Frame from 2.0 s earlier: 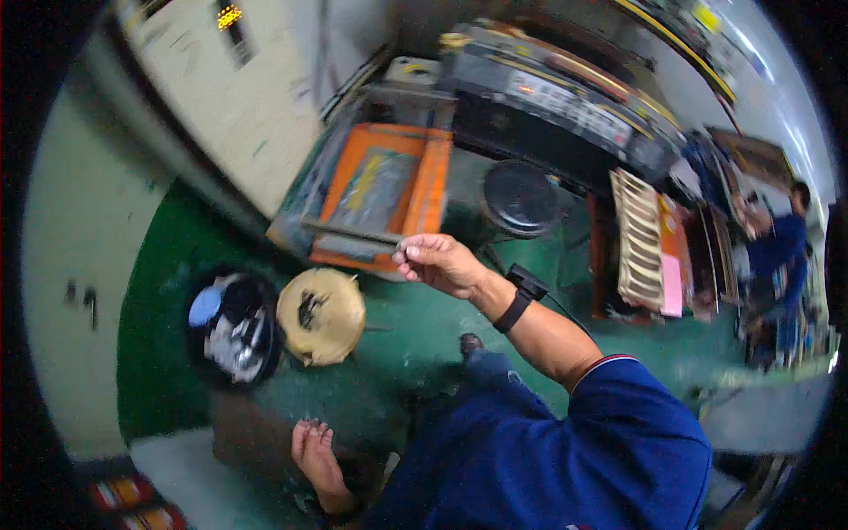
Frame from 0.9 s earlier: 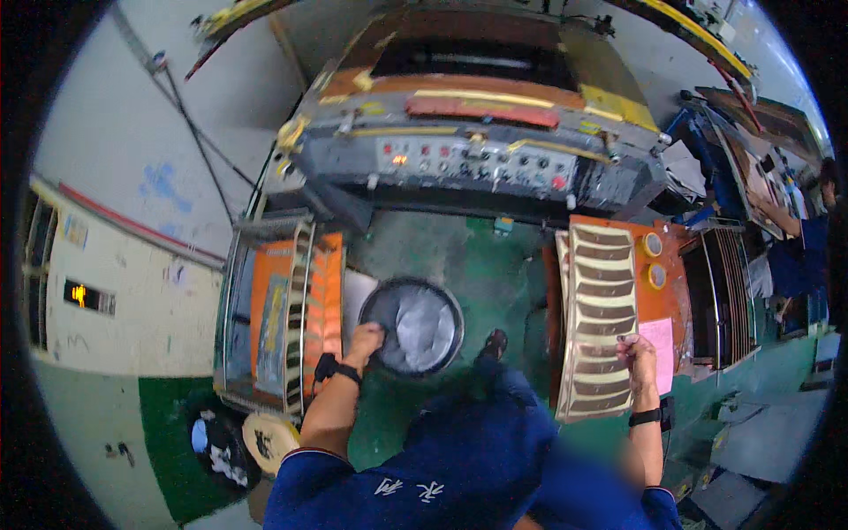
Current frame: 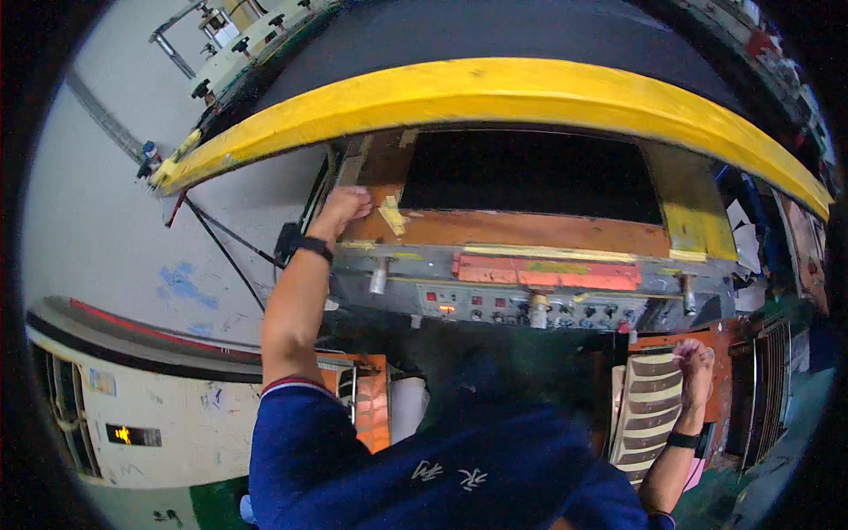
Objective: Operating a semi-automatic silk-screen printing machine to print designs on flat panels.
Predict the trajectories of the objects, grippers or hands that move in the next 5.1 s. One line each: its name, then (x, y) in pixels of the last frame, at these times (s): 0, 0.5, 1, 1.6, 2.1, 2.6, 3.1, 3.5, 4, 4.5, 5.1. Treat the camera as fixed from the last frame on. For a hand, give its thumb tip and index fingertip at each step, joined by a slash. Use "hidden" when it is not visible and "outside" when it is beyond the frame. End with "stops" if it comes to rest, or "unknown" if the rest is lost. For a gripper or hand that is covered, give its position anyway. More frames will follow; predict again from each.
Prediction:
glossy black printed panel: (530, 175) hidden hidden (522, 261) (515, 283) (499, 301) (512, 287) (539, 252) (511, 191) (527, 167) (534, 162)
left hand: (367, 194)/(368, 192) (373, 170)/(376, 168) (351, 177)/(355, 175) (328, 236)/(335, 229) (327, 274)/(335, 261) (308, 285)/(318, 277) (303, 268)/(306, 249) (281, 242)/(285, 225) (342, 184)/(348, 173) (398, 181)/(397, 160) (400, 176)/(403, 153)
right hand: (691, 349)/(686, 345) (691, 286)/(685, 281) (702, 228)/(694, 226) (722, 222)/(696, 215) (722, 323)/(697, 293) (717, 348)/(693, 311) (683, 368)/(690, 321) (717, 312)/(701, 277) (688, 208)/(678, 203) (693, 176)/(693, 171) (698, 177)/(699, 170)

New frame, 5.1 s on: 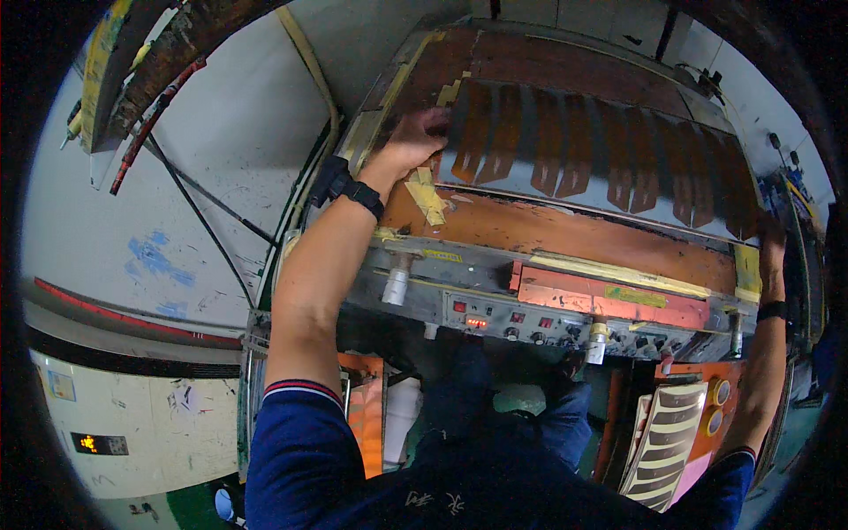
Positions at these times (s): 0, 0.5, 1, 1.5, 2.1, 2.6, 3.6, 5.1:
left hand: (442, 140)/(449, 111) (446, 145)/(450, 114) (437, 163)/(438, 135) (434, 177)/(436, 146) (425, 178)/(430, 152) (421, 169)/(428, 144) (375, 371)/(381, 364) (367, 387)/(371, 383)
right hand: (761, 215)/(760, 207) (760, 216)/(755, 208) (759, 222)/(755, 216) (757, 219)/(752, 211) (745, 209)/(739, 205) (749, 272)/(749, 262) (600, 375)/(598, 358) (565, 473)/(558, 471)

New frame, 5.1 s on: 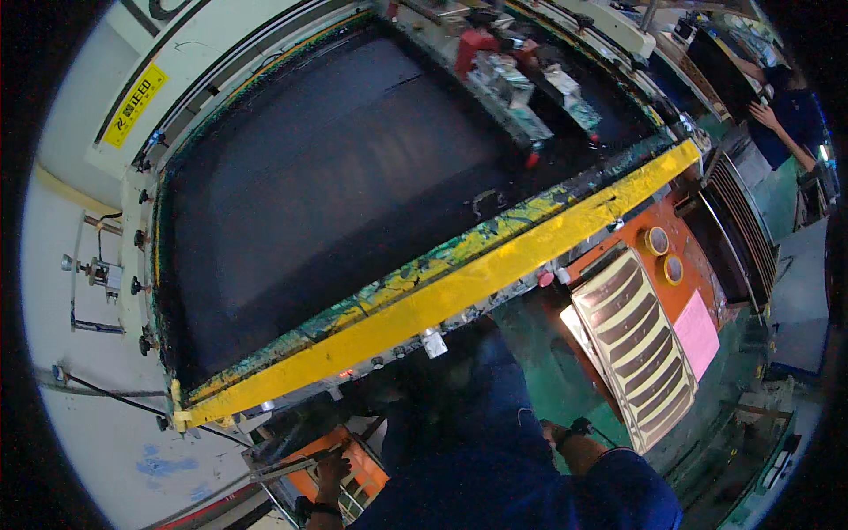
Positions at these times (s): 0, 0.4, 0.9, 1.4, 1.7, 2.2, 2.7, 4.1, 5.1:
cream panel with curved mirrored stripes: hidden (340, 484) (363, 506) (347, 525) (321, 522) (350, 449) (387, 416) (366, 391) (380, 404)
left hand: (338, 453)/(341, 447) (367, 468)/(376, 466) (356, 526)/(353, 527) outside outside (244, 498)/(240, 487) (260, 478)/(279, 447) (261, 464)/(270, 450) (228, 496)/(234, 482)
right hand: (556, 409)/(552, 409) (562, 376)/(559, 369) (459, 351)/(459, 349) (420, 385)/(418, 380) (341, 455)/(317, 432) (469, 418)/(472, 412) (640, 331)/(629, 340) (587, 320)/(569, 307) (556, 314)/(560, 281)

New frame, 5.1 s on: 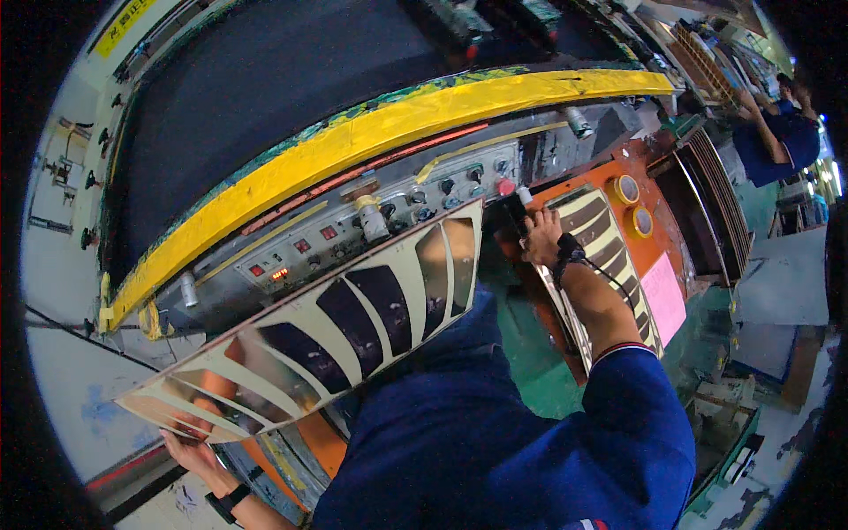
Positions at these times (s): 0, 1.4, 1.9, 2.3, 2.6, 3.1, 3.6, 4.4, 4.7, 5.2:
glossy black printed panel: hidden (292, 80) (292, 80) (292, 80) (293, 82) (223, 113) (131, 359) stops
cream panel with curved mirrored stripes: (331, 338) (333, 310) (656, 46) (646, 56) (639, 53) (664, 73) (317, 29) (326, 71) (330, 69) (333, 70)
left hand: (162, 435)/(168, 419) (199, 412)/(216, 397) (129, 245)/(141, 236) (157, 163)/(158, 159) (164, 155)/(164, 152) (115, 249)/(118, 236) (164, 512)/(160, 505) stops
right hand: (523, 251)/(529, 217) (543, 263)/(535, 254) (753, 213)/(749, 200) (742, 170)/(742, 167) (743, 184)/(748, 173) (751, 218)/(746, 206) (546, 4)/(537, 13) (498, 12)/(492, 17) (502, 9)/(495, 15) (506, 10)/(501, 10)

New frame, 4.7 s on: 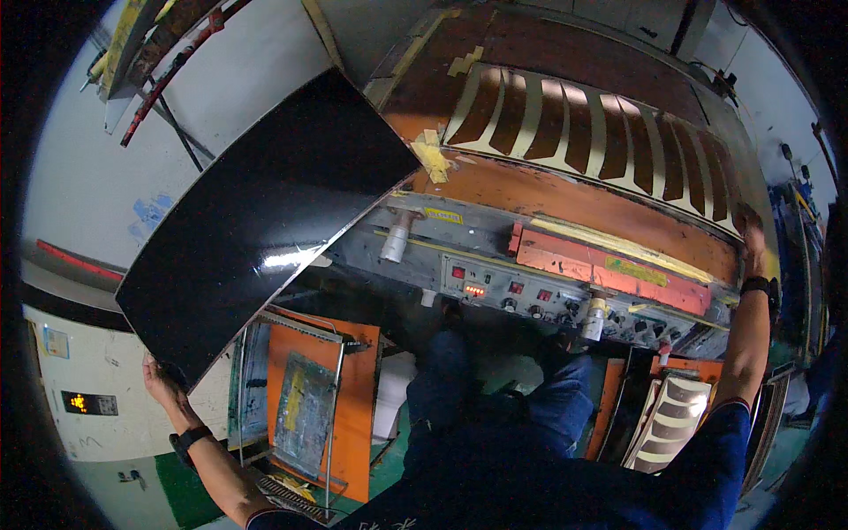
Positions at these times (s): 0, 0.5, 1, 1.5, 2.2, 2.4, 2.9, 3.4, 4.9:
glossy black printed panel: (262, 225) (259, 226) (263, 225) (263, 227) (228, 258) (223, 284) (252, 396) (231, 429) (212, 394)
left hand: (150, 355)/(153, 345) (153, 361)/(155, 351) (157, 357)/(160, 347) (160, 358)/(163, 349) (175, 383)/(174, 376) (191, 404)/(189, 395) (221, 467)/(204, 467) (231, 492)/(216, 493) (207, 488)/(211, 483)
right hand: (746, 203)/(738, 202) (747, 204)/(742, 198) (741, 216)/(744, 208) (745, 210)/(740, 212) (421, 77)/(407, 96) (374, 110)/(349, 130) (338, 296)/(328, 248) (269, 316)/(244, 293) (252, 299)/(230, 292)

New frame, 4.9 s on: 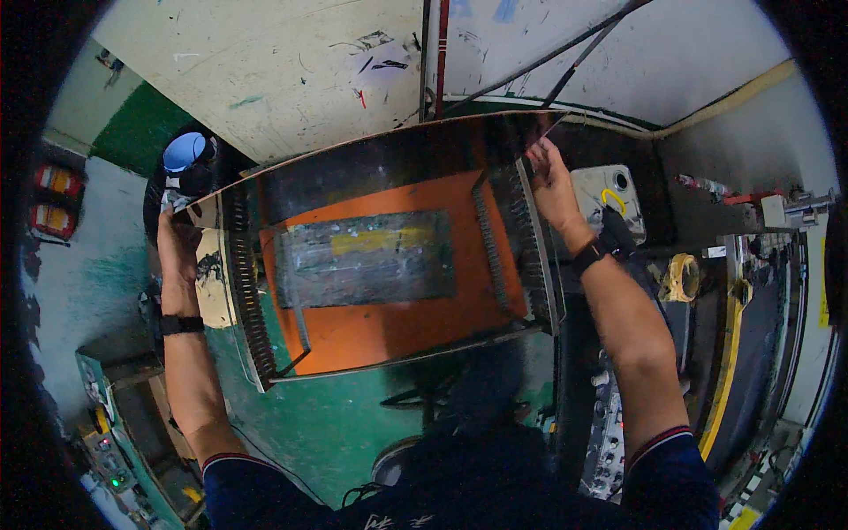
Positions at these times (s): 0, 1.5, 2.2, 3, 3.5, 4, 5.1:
glossy black printed panel: (371, 166) (403, 185) hidden hidden hidden hidden hidden
left hand: (170, 206)/(183, 205) (265, 253)/(264, 234) (749, 358)/(750, 352) (754, 322)/(755, 312) (742, 276)/(738, 266) (729, 250)/(727, 240) unknown
right hand: (537, 177)/(538, 140) (508, 247)/(516, 225) outside outside (644, 523)/(648, 528) (653, 503)/(657, 509) (649, 505)/(650, 509)

